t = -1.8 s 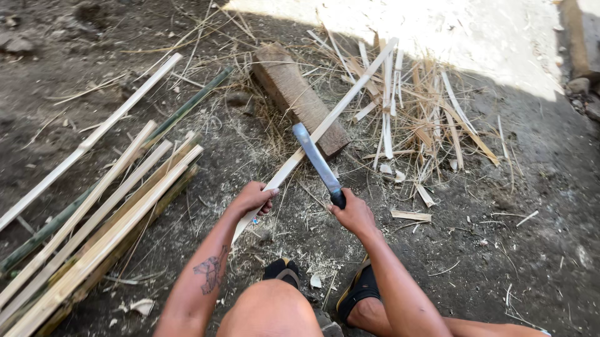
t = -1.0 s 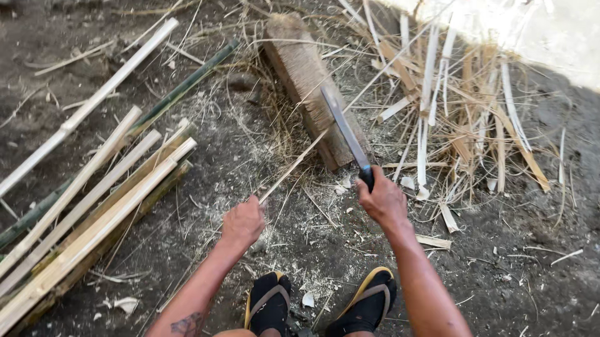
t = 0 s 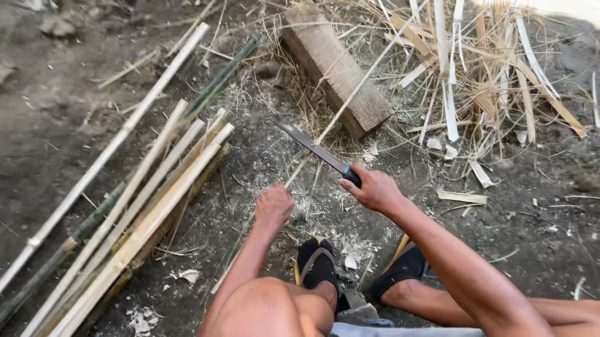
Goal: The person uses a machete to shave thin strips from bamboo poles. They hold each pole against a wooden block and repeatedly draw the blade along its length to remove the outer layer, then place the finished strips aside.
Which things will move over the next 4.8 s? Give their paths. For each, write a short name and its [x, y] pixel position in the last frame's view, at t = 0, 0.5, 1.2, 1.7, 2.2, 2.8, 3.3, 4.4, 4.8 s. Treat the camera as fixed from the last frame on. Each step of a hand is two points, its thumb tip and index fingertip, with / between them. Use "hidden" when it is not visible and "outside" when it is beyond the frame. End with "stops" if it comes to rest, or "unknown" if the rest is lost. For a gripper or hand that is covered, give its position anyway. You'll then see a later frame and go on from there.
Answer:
machete with black handle: [318, 151] [319, 155] [302, 166] [321, 128] [274, 189] [365, 91] [327, 124] [301, 155] [284, 172]
long bamboo strip with green back: [317, 143] [317, 146] [316, 137] [290, 154] [295, 150] [296, 154] [295, 149] stops
left hand: [283, 192]/[281, 202] [275, 198]/[275, 203] [252, 207]/[246, 221] [239, 220]/[229, 225] [253, 200]/[249, 209] [236, 221]/[228, 231] [226, 220]/[220, 235] [268, 192]/[267, 203] [265, 189]/[265, 198]
right hand: [339, 185]/[350, 174] [343, 186]/[354, 177] [330, 192]/[340, 188] [343, 162]/[354, 157] [314, 207]/[317, 190] [379, 121]/[394, 121] [358, 154]/[358, 143] [320, 194]/[331, 183] [311, 201]/[322, 192]

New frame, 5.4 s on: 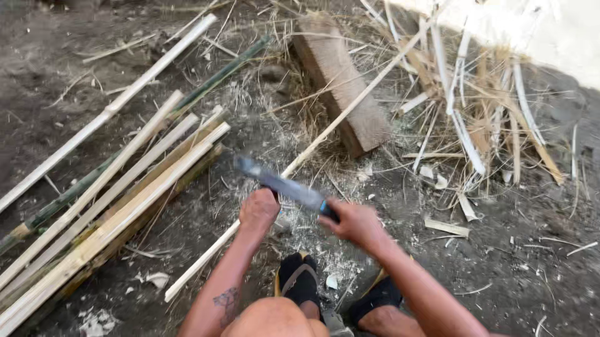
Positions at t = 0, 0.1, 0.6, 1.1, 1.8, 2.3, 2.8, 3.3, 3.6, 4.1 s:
machete with black handle: [288, 188] [303, 156] [291, 185] [331, 140] [288, 161] [323, 125] [336, 120] [346, 107] [320, 137] [296, 173]
long bamboo strip with green back: [305, 154] [306, 141] [304, 153] [296, 153] [301, 143] [295, 143] [322, 133] [298, 150] [287, 153] [291, 155]
left hand: [271, 188]/[271, 193] [270, 189]/[269, 195] [267, 196]/[267, 204] [224, 222]/[219, 226] [271, 183]/[264, 196] [259, 193]/[254, 203] [313, 161]/[307, 167] [265, 192]/[259, 203] [247, 201]/[244, 207] [238, 200]/[235, 207]
right hand: [316, 213]/[326, 198] [322, 206]/[332, 194] [337, 198]/[339, 187] [365, 168]/[367, 164] [315, 196]/[323, 184] [343, 168]/[354, 159] [347, 155]/[357, 153] [359, 142]/[372, 132] [350, 167]/[355, 164] [337, 192]/[340, 179]

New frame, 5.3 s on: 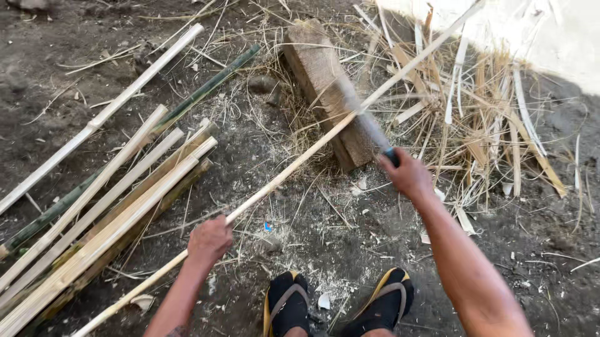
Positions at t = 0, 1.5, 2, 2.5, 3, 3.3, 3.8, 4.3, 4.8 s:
machete with black handle: [367, 122] [383, 108] [310, 182] [332, 140] [382, 115] [313, 177] [342, 148] [376, 121] [312, 183]
long bamboo strip with green back: [291, 168] [300, 153] [302, 169] [283, 175] [294, 174] [289, 166] [284, 163] [296, 162] [316, 163]
left hand: [230, 222]/[227, 224] [237, 203]/[226, 208] [283, 196]/[280, 199] [270, 201]/[266, 205] [237, 221]/[231, 229] [234, 211]/[227, 219] [217, 222]/[211, 227] [258, 204]/[248, 208] [290, 194]/[289, 198]
right hand: [372, 160]/[384, 157] [397, 151]/[407, 153] [338, 209]/[349, 198] [354, 178]/[366, 164] [389, 145]/[404, 146] [355, 193]/[362, 185] [377, 176]/[389, 171] [393, 165]/[411, 159] [346, 205]/[359, 194]

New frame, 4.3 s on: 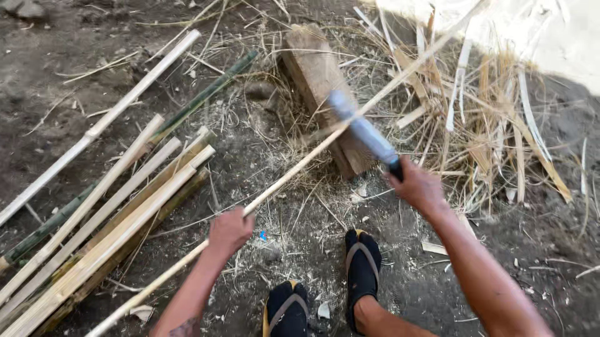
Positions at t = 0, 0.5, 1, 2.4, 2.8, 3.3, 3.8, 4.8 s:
machete with black handle: [367, 134] [303, 198] [356, 136] [322, 169] [300, 202] [300, 187] [396, 110] [377, 127]
long bamboo strip with green back: [289, 175] [309, 177] [292, 180] [305, 178] [294, 185] [295, 176] [294, 172] [300, 175]
left hand: [251, 219]/[241, 223] [283, 208]/[282, 212] [260, 217]/[250, 226] [266, 208]/[258, 219] [271, 206]/[263, 217] [245, 224]/[240, 230] [210, 238]/[201, 255] [246, 226]/[239, 240]
right hand: [385, 178]/[403, 172] [337, 220]/[350, 209] [375, 171]/[388, 170] [343, 210]/[358, 209] [332, 229]/[342, 214] [333, 220]/[342, 212] [405, 151]/[422, 155] [394, 167]/[410, 164]

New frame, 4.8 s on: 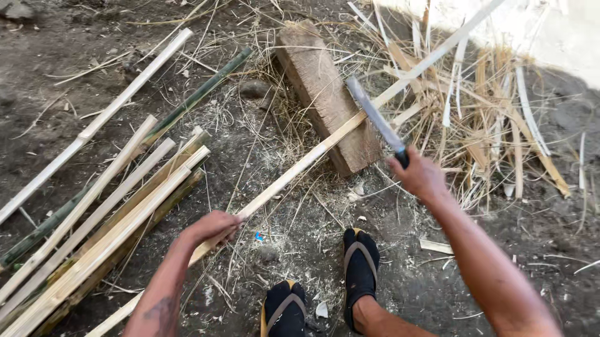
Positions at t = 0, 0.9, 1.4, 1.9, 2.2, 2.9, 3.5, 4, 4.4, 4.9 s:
machete with black handle: [378, 121] [335, 158] [327, 171] [352, 144] [431, 89] [304, 195] [391, 121] [463, 86] [317, 173] [314, 176]
long bamboo strip with green back: [298, 168] [295, 181] [308, 173] [302, 171] [301, 172] [297, 181] [292, 184] [311, 169] [300, 168] [298, 172]
left hand: [244, 219]/[236, 232] [283, 194]/[282, 201] [263, 209]/[254, 221] [249, 217]/[241, 228] [237, 223]/[228, 234] [275, 197]/[269, 206] [251, 218]/[246, 223] [241, 224]/[227, 236] [277, 194]/[267, 204] [284, 191]/[272, 200]
right hand: [394, 161]/[410, 159] [348, 203]/[362, 203] [359, 201]/[370, 195] [377, 184]/[391, 184] [431, 131]/[443, 140] [338, 222]/[351, 215] [398, 162]/[414, 167] [463, 131]/[478, 137] [341, 212]/[355, 203] [343, 211]/[355, 194]

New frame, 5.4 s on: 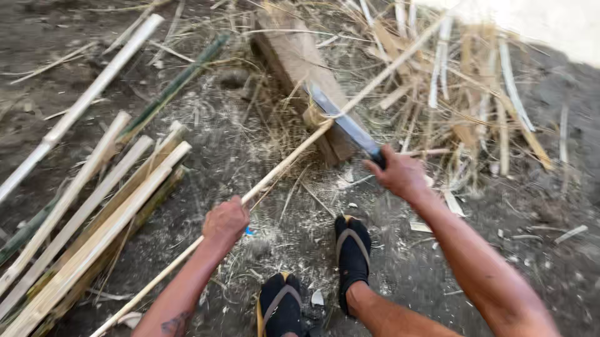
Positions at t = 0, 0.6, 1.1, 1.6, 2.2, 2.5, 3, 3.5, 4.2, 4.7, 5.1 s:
machete with black handle: [347, 125] [388, 107] [294, 193] [286, 201] [369, 137] [307, 186] [316, 172] [363, 142] [345, 152] [375, 127] [436, 92]
long bamboo strip with green back: [281, 167] [287, 173] [285, 179] [278, 182] [289, 174] [277, 186] [274, 181] [291, 184] [288, 182] [280, 191] [278, 192]
left hand: [245, 204]/[237, 211] [245, 212]/[238, 219] [269, 196]/[261, 215] [239, 220]/[229, 236] [290, 181]/[285, 186] [268, 194]/[264, 203] [233, 224]/[224, 231] [291, 190]/[283, 191] [272, 196]/[266, 202] [241, 227]/[236, 234] [234, 238]/[228, 239]
right hand: [362, 166]/[380, 159] [396, 155]/[411, 158] [333, 217]/[345, 206] [331, 224]/[341, 213] [378, 175]/[394, 178] [346, 209]/[357, 197] [351, 205]/[360, 197] [371, 190]/[385, 195] [361, 199]/[375, 192] [394, 169]/[407, 170] [444, 132]/[457, 136]

